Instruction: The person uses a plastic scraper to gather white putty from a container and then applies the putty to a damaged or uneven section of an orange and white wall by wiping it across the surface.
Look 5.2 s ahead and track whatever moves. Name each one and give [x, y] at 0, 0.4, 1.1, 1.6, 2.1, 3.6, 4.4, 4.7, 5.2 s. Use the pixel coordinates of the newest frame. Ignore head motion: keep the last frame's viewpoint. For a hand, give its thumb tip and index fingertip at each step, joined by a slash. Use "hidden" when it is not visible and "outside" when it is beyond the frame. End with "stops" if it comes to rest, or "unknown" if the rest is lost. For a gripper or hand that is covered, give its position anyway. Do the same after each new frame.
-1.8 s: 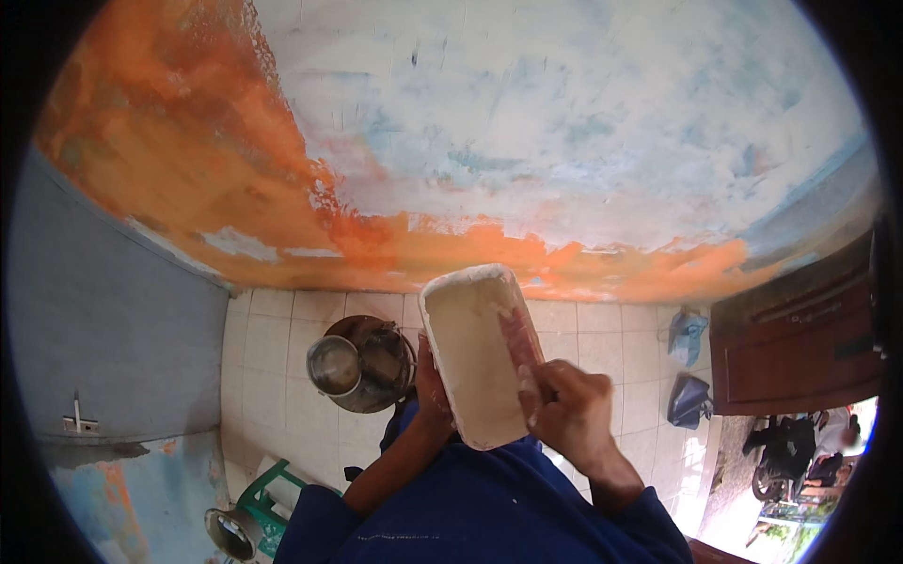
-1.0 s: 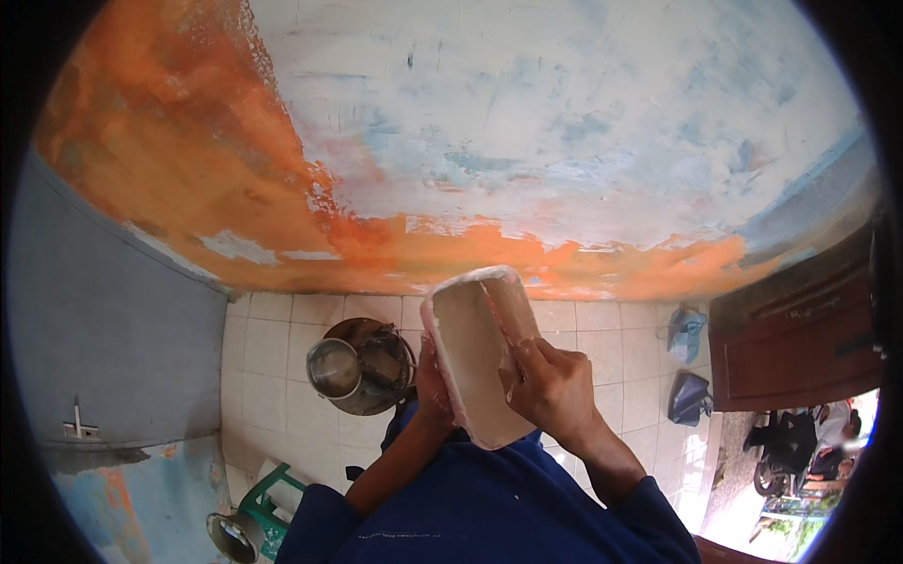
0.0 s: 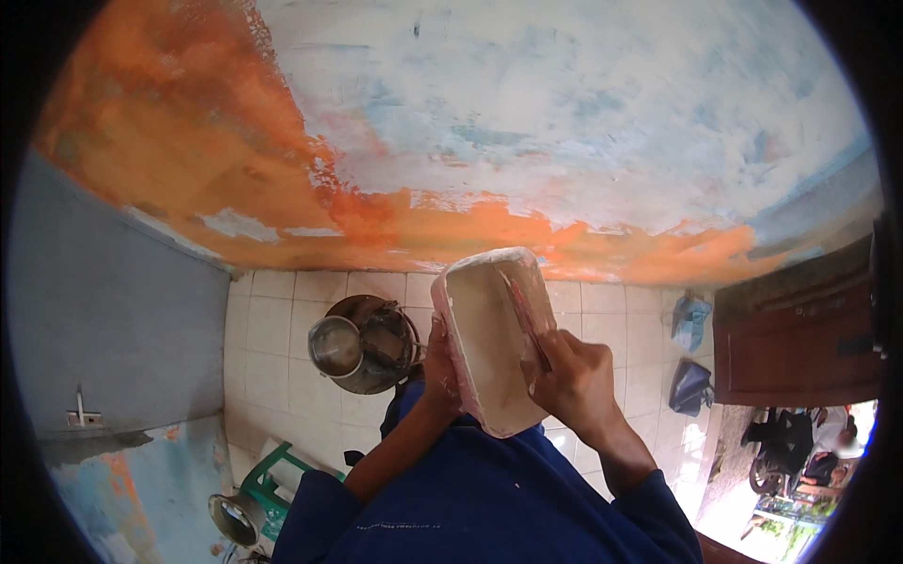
red plastic scraper: [525, 321] [512, 350] [543, 352] [546, 323] [528, 349] [526, 342] [543, 339] [539, 348] [516, 347]
right hand: [533, 356]/[539, 345] [518, 380]/[531, 388] [545, 386]/[556, 386] [553, 357]/[560, 357] [536, 377]/[555, 394] [541, 377]/[542, 361] [543, 364]/[555, 384] [544, 372]/[560, 393] [530, 368]/[551, 392]

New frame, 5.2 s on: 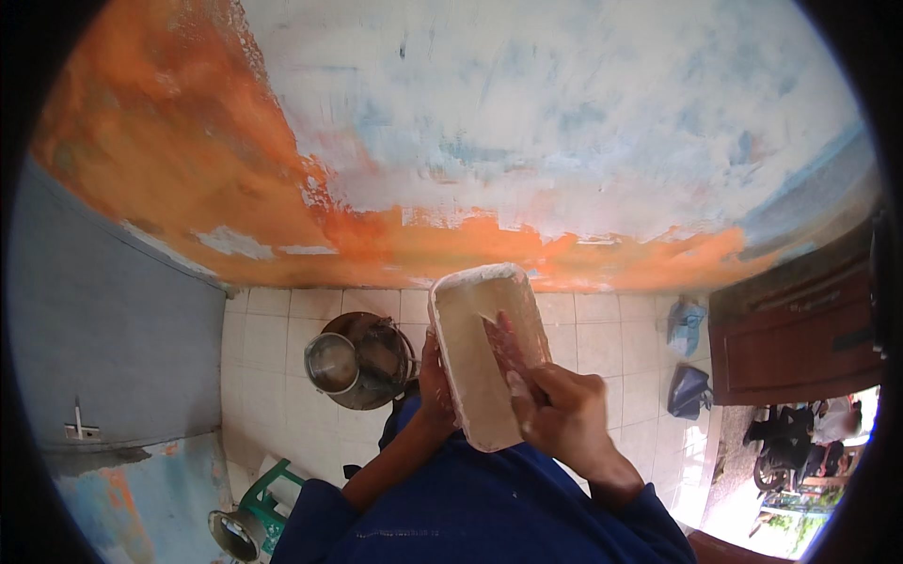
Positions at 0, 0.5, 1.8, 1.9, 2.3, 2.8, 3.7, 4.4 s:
pink rectangular putty container: [487, 355] [486, 350] [484, 354] [481, 354] [483, 360] [480, 370] [487, 377] [512, 388]
red plastic scraper: [506, 355] [518, 342] [544, 341] [532, 343] [550, 340] [529, 347] [539, 368] [559, 378]
left hand: [429, 326]/[477, 307] [426, 324]/[472, 306] [428, 324]/[472, 303] [428, 324]/[474, 305] [425, 327]/[470, 312] [429, 330]/[476, 319] [441, 333]/[489, 329] [469, 343]/[512, 341]
right hand: [520, 375]/[542, 397] [528, 367]/[541, 383] [566, 362]/[573, 339] [562, 365]/[569, 337] [574, 373]/[576, 329] [557, 375]/[564, 353] [555, 384]/[571, 350] [571, 384]/[589, 378]

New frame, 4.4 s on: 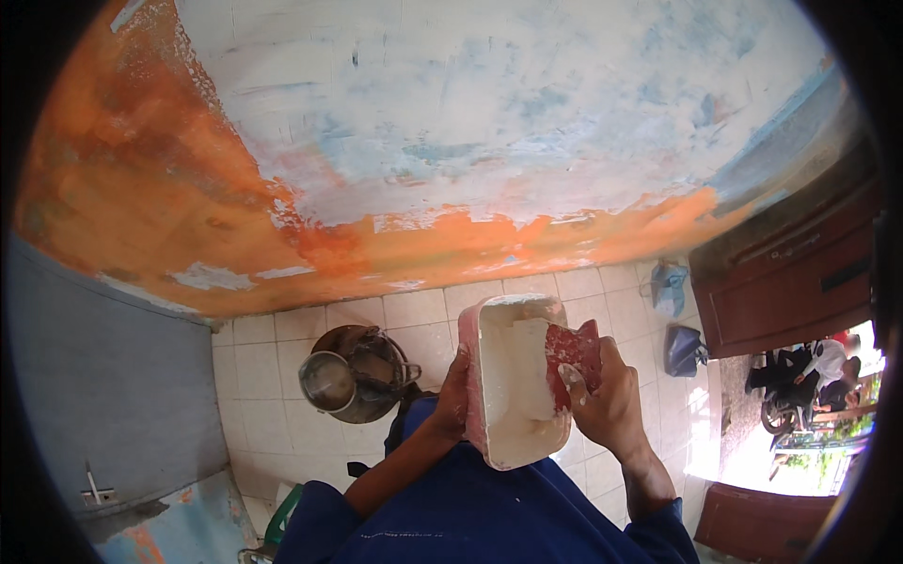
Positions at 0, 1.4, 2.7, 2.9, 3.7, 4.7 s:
pink rectangular putty container: [514, 381] [505, 364] [496, 370] [503, 372] [486, 353] [493, 364]
red plastic scraper: [559, 364] [621, 345] [566, 378] [576, 382] [603, 330] [552, 348]
left hand: [464, 344]/[505, 335] [451, 335]/[494, 319] [455, 346]/[494, 335] [460, 348]/[497, 335] [435, 334]/[467, 315] [438, 347]/[474, 329]
right hand: [571, 368]/[588, 359] [636, 348]/[648, 336] [620, 387]/[606, 379] [628, 391]/[614, 385] [640, 342]/[633, 317] [569, 327]/[568, 323]

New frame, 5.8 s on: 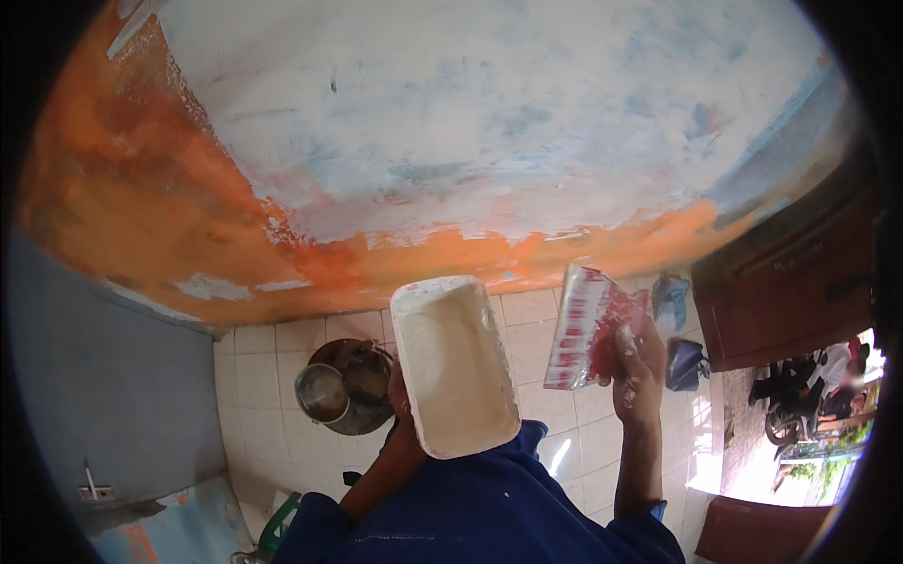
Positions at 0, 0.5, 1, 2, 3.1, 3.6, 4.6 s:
pink rectangular putty container: [454, 367] [455, 372] [458, 377] [454, 360] [513, 370] [501, 354] [526, 336]
red plastic scraper: [593, 327] [541, 366] [526, 391] [589, 321] [591, 389] [653, 345] [639, 226]
left hand: [404, 346]/[442, 326] [418, 362]/[457, 347] [434, 369]/[474, 358] [413, 356]/[475, 330] [482, 366]/[506, 349] [466, 352]/[497, 334] [469, 319]/[499, 305]
right hand: [622, 330]/[611, 315] [567, 386]/[564, 367] [567, 411]/[557, 395] [615, 349]/[603, 337] [606, 398]/[607, 386] [655, 362]/[649, 353] [658, 220]/[652, 213]

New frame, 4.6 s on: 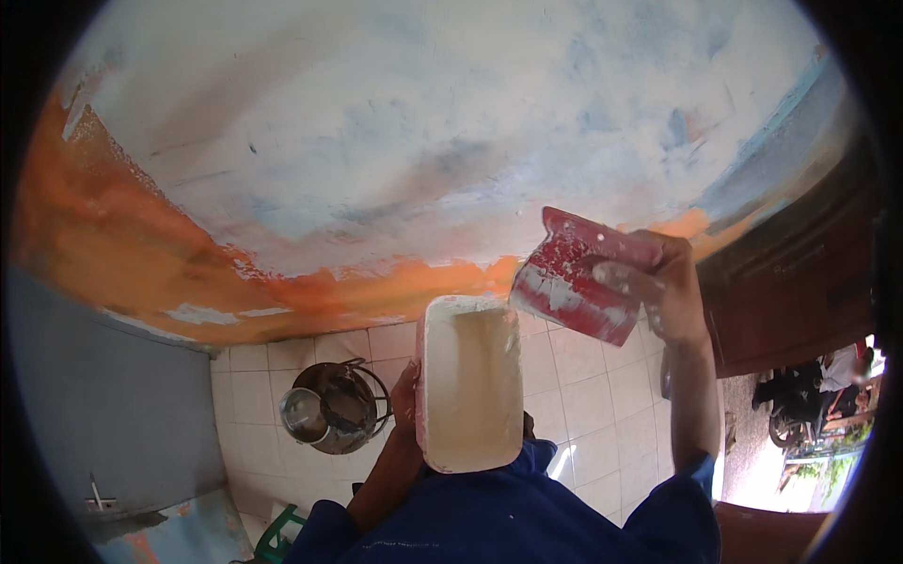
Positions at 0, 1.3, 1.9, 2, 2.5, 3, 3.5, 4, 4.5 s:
pink rectangular putty container: [470, 382] [602, 334] [590, 327] [588, 329] [577, 332] [568, 316] [594, 304] [566, 332] [556, 355]
red plastic scraper: [583, 275] [648, 276] [640, 327] [636, 333] [628, 346] [638, 300] [681, 272] [695, 213] [663, 136]
left hand: [410, 365]/[442, 350] [564, 327]/[580, 312] [553, 316]/[569, 300] [554, 318]/[569, 302] [544, 323]/[559, 309] [525, 317]/[544, 297] [558, 301]/[578, 283] [529, 335]/[549, 314] [518, 366]/[531, 338]
right hand: [605, 269]/[600, 259] [658, 260]/[650, 258] [642, 309]/[637, 308] [636, 313]/[632, 313] [628, 321]/[621, 326] [659, 290]/[626, 282] [686, 296]/[686, 278] [687, 239]/[689, 226] [648, 169]/[658, 142]

